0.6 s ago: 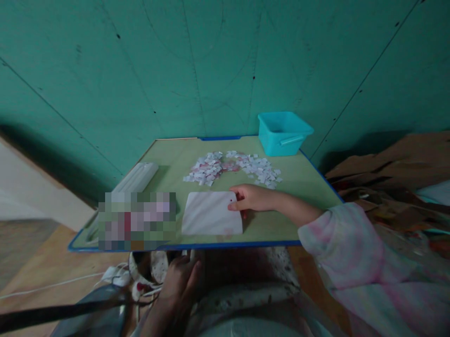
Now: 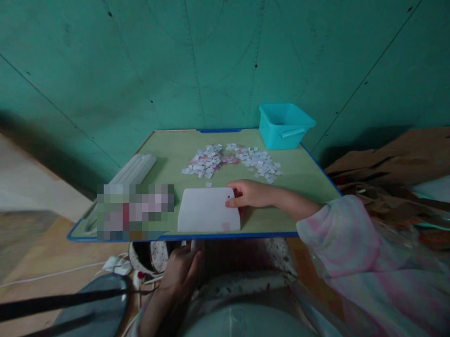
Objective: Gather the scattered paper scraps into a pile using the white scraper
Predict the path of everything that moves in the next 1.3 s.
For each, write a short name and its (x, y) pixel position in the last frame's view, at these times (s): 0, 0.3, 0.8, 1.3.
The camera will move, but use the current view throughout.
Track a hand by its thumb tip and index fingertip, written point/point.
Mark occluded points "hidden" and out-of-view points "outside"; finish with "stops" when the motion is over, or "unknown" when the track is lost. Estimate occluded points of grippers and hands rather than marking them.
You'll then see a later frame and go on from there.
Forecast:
white rectangular scraper: (208, 210) (208, 215) (203, 224) (221, 199)
left hand: (201, 250)/(201, 266) (199, 249)/(200, 267) (201, 249)/(205, 256) (202, 250)/(210, 252)
right hand: (223, 210)/(225, 202) (223, 215)/(223, 207) (221, 229)/(229, 221) (236, 198)/(242, 196)

